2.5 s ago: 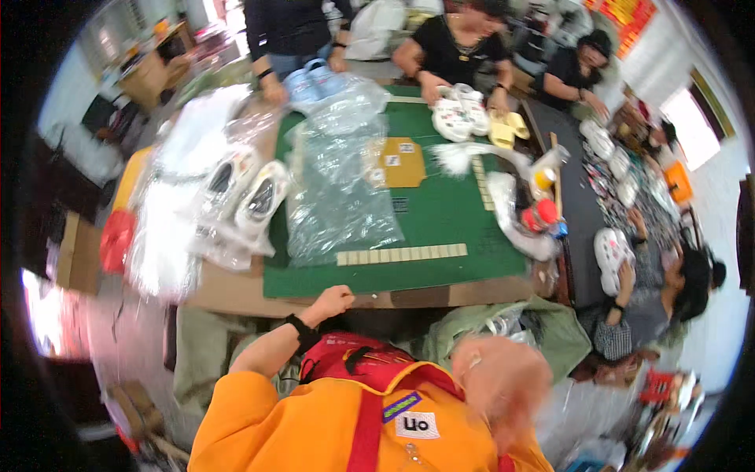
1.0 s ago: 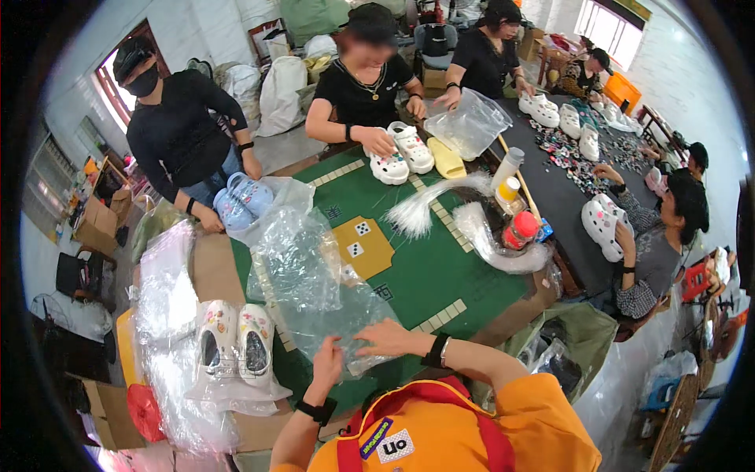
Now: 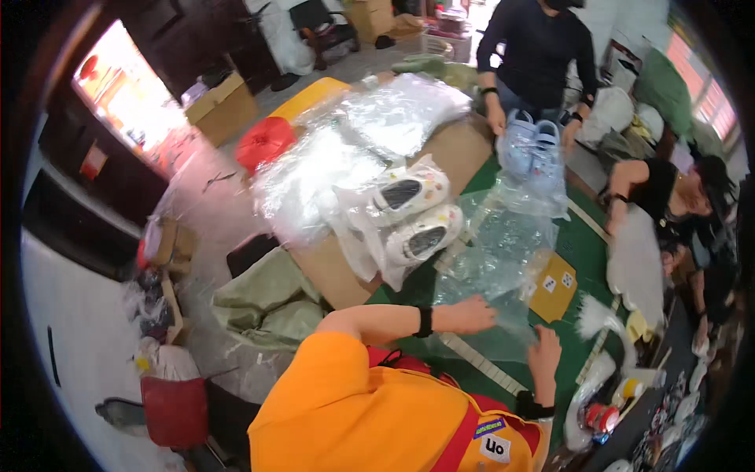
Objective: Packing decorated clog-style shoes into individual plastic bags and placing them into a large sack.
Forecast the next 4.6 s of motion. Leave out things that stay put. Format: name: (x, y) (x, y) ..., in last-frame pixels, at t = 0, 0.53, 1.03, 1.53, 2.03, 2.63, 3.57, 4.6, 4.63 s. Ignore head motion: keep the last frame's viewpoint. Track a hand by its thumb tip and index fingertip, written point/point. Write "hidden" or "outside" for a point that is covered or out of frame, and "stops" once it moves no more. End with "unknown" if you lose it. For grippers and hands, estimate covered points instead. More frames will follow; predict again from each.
clear plastic bag: (484, 301) (480, 298) (477, 316) (493, 335) (470, 347) (476, 367) (464, 351) stops
frosted plastic bag with barcode: (637, 262) (637, 262) (637, 262) (511, 207) (526, 252) (508, 267) (505, 276) stops
left hand: (472, 326)/(489, 322) (465, 320)/(474, 323) (502, 269)/(513, 256) (473, 265)/(487, 245) (499, 299)/(508, 281) (474, 291)/(475, 282) (384, 227)/(372, 191) (390, 233)/(360, 207) (391, 234)/(359, 208)
right hand: (528, 338)/(533, 325) (520, 347)/(520, 338) (525, 353)/(526, 352) (532, 404)/(532, 390) (511, 395)/(509, 384) (508, 425)/(506, 416) (507, 312)/(498, 293) (516, 321)/(510, 298) (516, 320)/(509, 298)

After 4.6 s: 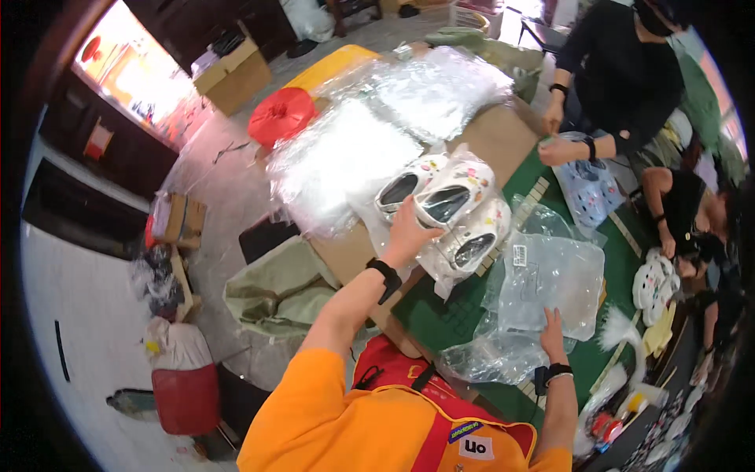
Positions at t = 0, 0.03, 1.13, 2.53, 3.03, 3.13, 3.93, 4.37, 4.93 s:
clear plastic bag: (495, 355) (495, 355) (495, 355) (492, 434) (362, 448) (364, 449) hidden hidden hidden
frosted plastic bag with barcode: (551, 286) (551, 285) (554, 287) (579, 294) stops
bagged pair of cream decorated clogs: (462, 215) (464, 214) (474, 217) (537, 313) stops
bagged pair of white decorated clogs: (405, 186) (405, 186) (405, 186) (437, 207) (443, 190) (451, 185) outside outside outside
left hand: (441, 232)/(409, 197) (442, 232)/(408, 197) (433, 239)/(438, 234) (408, 239)/(406, 200) (396, 214)/(403, 185) (400, 208)/(405, 176) outside outside outside
right hand: (548, 332)/(547, 308) (548, 332)/(546, 308) (539, 343)/(536, 324) outside outside outside outside outside outside

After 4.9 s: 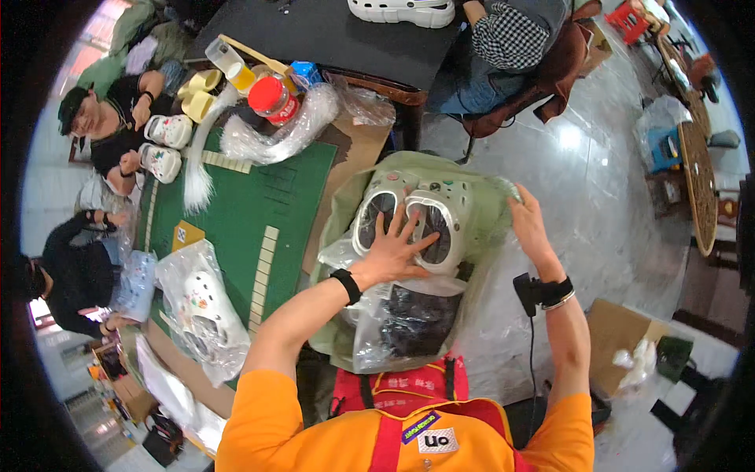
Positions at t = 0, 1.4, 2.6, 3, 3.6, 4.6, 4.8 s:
clear plastic bag: hidden hidden hidden hidden hidden (217, 427) (189, 411)
bagged pair of white decorated clogs: (410, 221) (431, 149) (431, 149) (431, 149) (431, 149) hidden hidden
green woven sack full of shoes: (407, 265) (419, 264) (452, 240) (413, 215) (418, 211) (416, 236) (416, 236)
left hand: (426, 276)/(437, 235) (330, 273)/(336, 269) (318, 230)/(329, 225) (327, 212)/(323, 209) (303, 268)/(299, 252) (207, 409)/(186, 385) (185, 392)/(174, 379)
right hand: (508, 199)/(503, 187) (491, 271)/(494, 287) (587, 253)/(588, 250) (495, 206)/(491, 210) (468, 235)/(474, 196) (159, 382)/(147, 369) (153, 392)/(139, 377)

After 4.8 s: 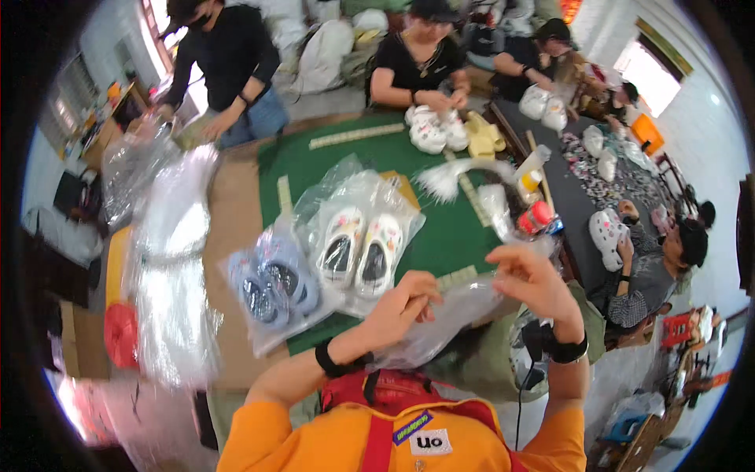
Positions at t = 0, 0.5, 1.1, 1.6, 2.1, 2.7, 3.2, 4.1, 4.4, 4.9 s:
clear plastic bag: (446, 319) (451, 288) (487, 154) (446, 251) (440, 255) (434, 267) (435, 266) (434, 270) (438, 273) (441, 252)
bagged pair of blue decorated clogs: (272, 284) (272, 284) (272, 284) (272, 284) (270, 287) (266, 287) (265, 287) (266, 281) (266, 283) (254, 377)
left hand: (425, 298)/(432, 280) (454, 282)/(472, 277) (416, 205)/(431, 187) (399, 289)/(409, 280) (270, 315)/(238, 321) (268, 323)/(264, 328) (270, 314)/(267, 318) (262, 312)/(273, 307) (251, 325)/(262, 317) (270, 420)/(273, 403)
right hand: (497, 283)/(490, 258) (510, 293)/(492, 269) (546, 243)/(549, 219) (488, 291)/(483, 278) (474, 302)/(466, 282) (446, 320)/(447, 302) (443, 324)/(445, 308) (450, 313)/(447, 299) (459, 318)/(461, 301) (467, 293)/(461, 277)

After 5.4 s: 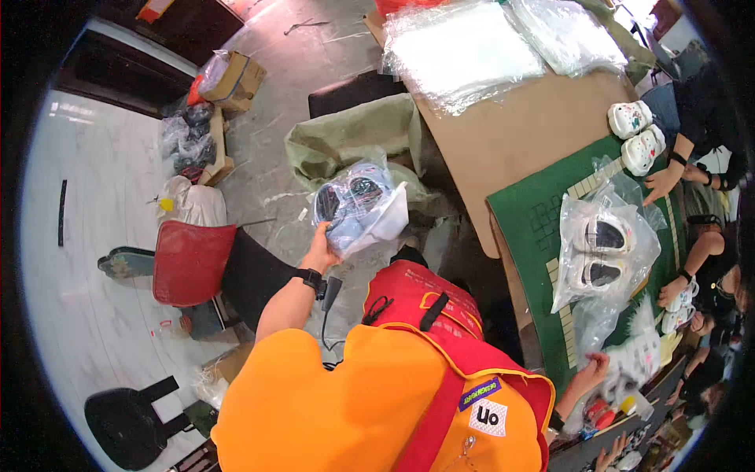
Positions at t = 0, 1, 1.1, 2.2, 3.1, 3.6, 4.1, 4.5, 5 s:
clear plastic bag: (596, 321) (436, 260) (439, 260) (468, 270) (512, 314) (457, 280) (408, 248) (447, 257) (446, 252)
bagged pair of cream decorated clogs: (602, 253) (602, 253) (602, 253) (602, 253) (605, 253) (531, 255) (347, 165) (390, 195) (395, 177)
bagged pair of blue decorated clogs: (357, 204) (364, 191) (366, 192) (403, 210) stops
nearly empty green woven sack: (354, 144) (362, 157) (364, 157) (382, 176) (379, 163) (379, 163) (384, 150) (364, 178) (375, 179)
left hand: (331, 220)/(348, 223) (330, 192)/(331, 193) (336, 189)/(334, 188) (339, 228)/(338, 221) (574, 254)/(571, 258) (491, 234)/(501, 232) (317, 185)/(323, 186) (384, 193)/(385, 199) (339, 214)/(326, 206)
right hand: (590, 360)/(593, 349) (409, 251)/(410, 256) (406, 263)/(407, 268) (424, 252)/(429, 267) (550, 299)/(544, 296) (477, 291)/(483, 281) (412, 227)/(425, 205) (386, 310)/(393, 314) (394, 293)/(397, 292)

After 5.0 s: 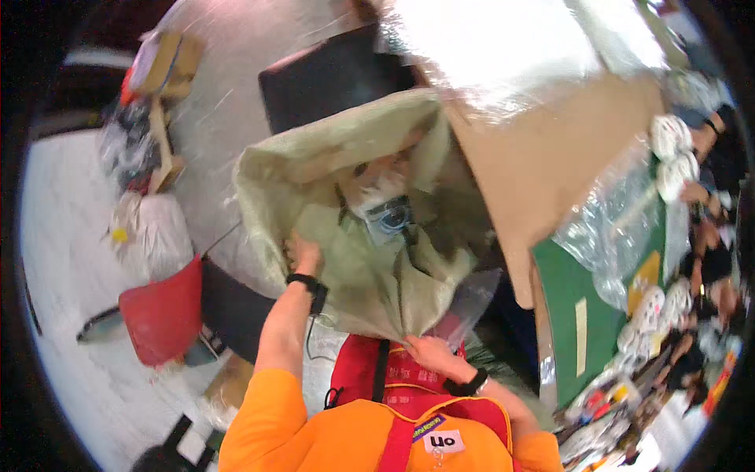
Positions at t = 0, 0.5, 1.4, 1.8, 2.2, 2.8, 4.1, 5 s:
clear plastic bag: (467, 307) (489, 326) (612, 406) (606, 387) (621, 377) (621, 377) (626, 401) (656, 389)
nearly empty green woven sack: (363, 215) (407, 180) stops
white clog with pink and green charms: (646, 314) (646, 314) (646, 314) (646, 314) (638, 307) (633, 301) (636, 271) (608, 264)
white clog with colorful charms: (639, 345) (639, 345) (639, 345) (639, 345) (639, 345) (636, 348) (633, 305) (605, 313)
left hand: (316, 244)/(297, 234) (524, 222)/(525, 199) (602, 319)/(609, 319) (625, 300)/(626, 296) (633, 330)/(631, 315) (632, 315)/(632, 303) (628, 280)/(631, 278) (592, 288)/(600, 275)
right hand: (408, 349)/(411, 343) (478, 332)/(479, 319) (622, 458)/(628, 447) (598, 405)/(596, 401) (619, 361)/(610, 365) (612, 358)/(615, 351) (625, 411)/(628, 406) (616, 419)/(636, 420)

